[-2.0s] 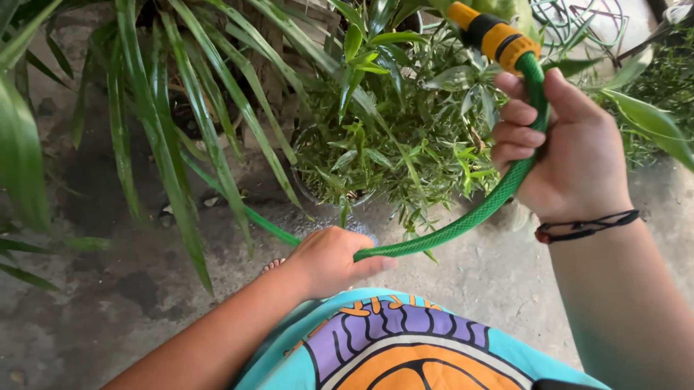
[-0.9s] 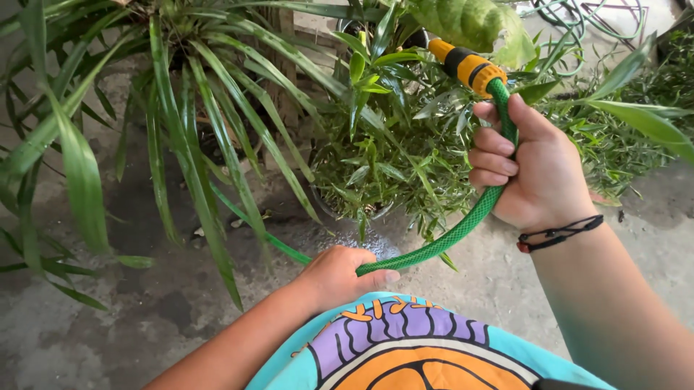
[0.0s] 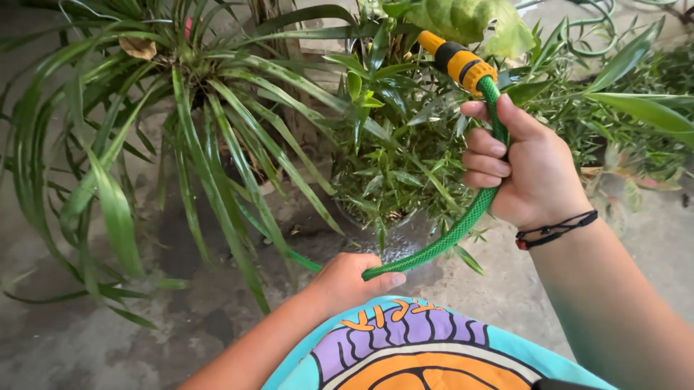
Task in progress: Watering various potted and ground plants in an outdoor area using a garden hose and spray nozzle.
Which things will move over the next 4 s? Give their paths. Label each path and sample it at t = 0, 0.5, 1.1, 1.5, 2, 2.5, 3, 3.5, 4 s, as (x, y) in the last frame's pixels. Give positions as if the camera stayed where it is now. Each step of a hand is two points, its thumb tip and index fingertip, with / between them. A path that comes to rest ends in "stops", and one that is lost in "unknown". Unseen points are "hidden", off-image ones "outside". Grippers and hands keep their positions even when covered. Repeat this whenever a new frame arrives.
green garden hose with orange and black spray nozzle: (479, 205) (465, 196) (464, 190) (474, 190) (518, 215) (559, 243) (549, 238) (532, 221) (518, 219)
left hand: (400, 281)/(368, 288) (390, 272)/(367, 280) (390, 269)/(372, 277) (395, 268)/(381, 275) (420, 281)/(403, 284) (420, 295)/(430, 292) (418, 295)/(428, 290) (411, 291)/(420, 279) (406, 294)/(414, 289)
right hand: (507, 98)/(473, 112) (486, 86)/(455, 99) (476, 85)/(448, 99) (487, 83)/(461, 99) (551, 110)/(521, 123) (616, 140)/(587, 150) (608, 137)/(580, 148) (574, 120)/(543, 129) (547, 118)/(516, 127)

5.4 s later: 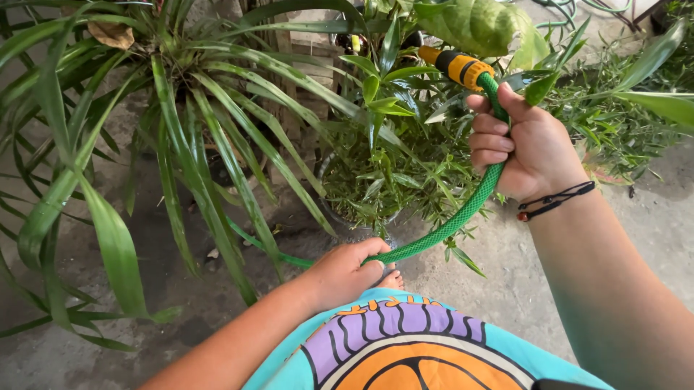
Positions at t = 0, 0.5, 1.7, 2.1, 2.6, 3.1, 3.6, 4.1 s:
green garden hose with orange and black spray nozzle: (485, 188) (494, 189) (497, 213) (499, 218) stops
left hand: (378, 267)/(388, 261) (384, 265)/(391, 262) (380, 283)/(392, 279) (381, 285)/(395, 280) stops
right hand: (505, 85)/(477, 103) (522, 79)/(493, 98) (525, 107)/(496, 126) (526, 113)/(498, 131) (529, 118)/(499, 137) (527, 112)/(496, 133) (524, 113)/(494, 134) (522, 114)/(493, 134)

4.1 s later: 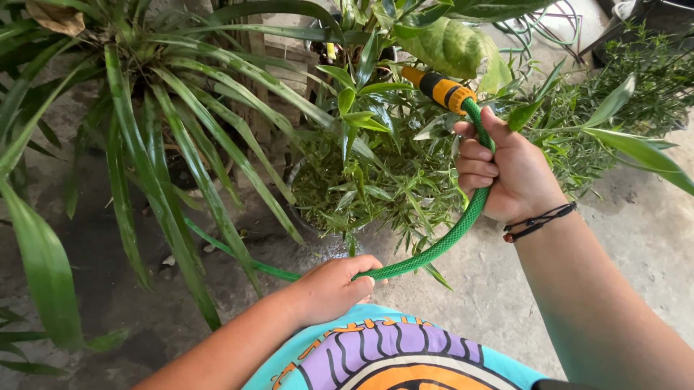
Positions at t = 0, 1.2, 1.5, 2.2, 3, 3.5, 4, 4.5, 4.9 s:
green garden hose with orange and black spray nozzle: (474, 209) (474, 211) (472, 206) (466, 204) (489, 223) (492, 230) (492, 231) (481, 225) (478, 218)
left hand: (367, 286)/(379, 277) (368, 286)/(379, 276) (365, 283)/(378, 272) (359, 282)/(372, 271) (372, 292)/(384, 281) (374, 297)/(386, 286) (373, 294)/(386, 284) (376, 283)/(388, 274) (373, 275)/(386, 265)
right hand: (489, 109)/(464, 129) (491, 110)/(467, 132) (487, 103)/(463, 125) (479, 101)/(454, 123) (513, 118)/(485, 139) (517, 126)/(490, 146) (520, 126)/(490, 147) (503, 128)/(483, 148) (503, 123)/(487, 139)

